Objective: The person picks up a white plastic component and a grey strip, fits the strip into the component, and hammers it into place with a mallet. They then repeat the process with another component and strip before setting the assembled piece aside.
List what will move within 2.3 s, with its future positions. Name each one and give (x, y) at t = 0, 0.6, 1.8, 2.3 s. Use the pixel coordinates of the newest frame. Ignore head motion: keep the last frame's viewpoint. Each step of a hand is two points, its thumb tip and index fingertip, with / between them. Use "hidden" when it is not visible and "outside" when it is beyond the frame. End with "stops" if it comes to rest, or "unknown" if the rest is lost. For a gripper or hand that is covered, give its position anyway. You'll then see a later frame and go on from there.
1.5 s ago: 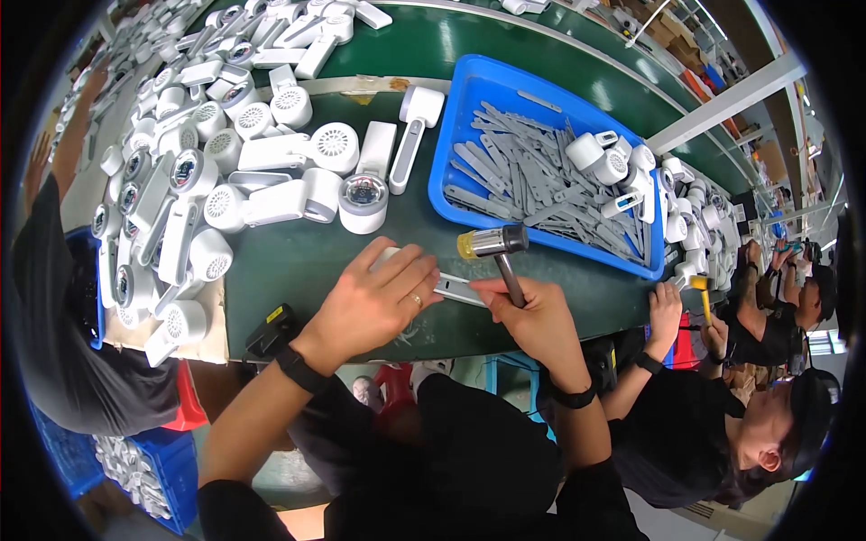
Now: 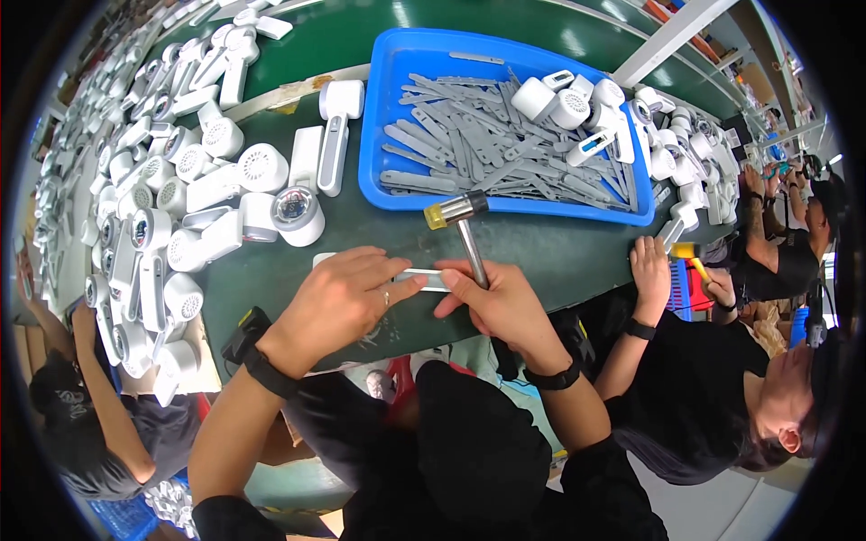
mallet with yellow and black head: (465, 235) (486, 298) (534, 226) (480, 266)
white plastic fan body with grey strip: (413, 279) (411, 277) (399, 274) (426, 251)
left hand: (402, 296)/(416, 281) (405, 293)/(415, 280) (357, 328)/(356, 294) (388, 272)/(396, 244)
right hand: (454, 273)/(442, 263) (494, 345)/(496, 290) (537, 253)/(533, 218) (501, 311)/(496, 257)

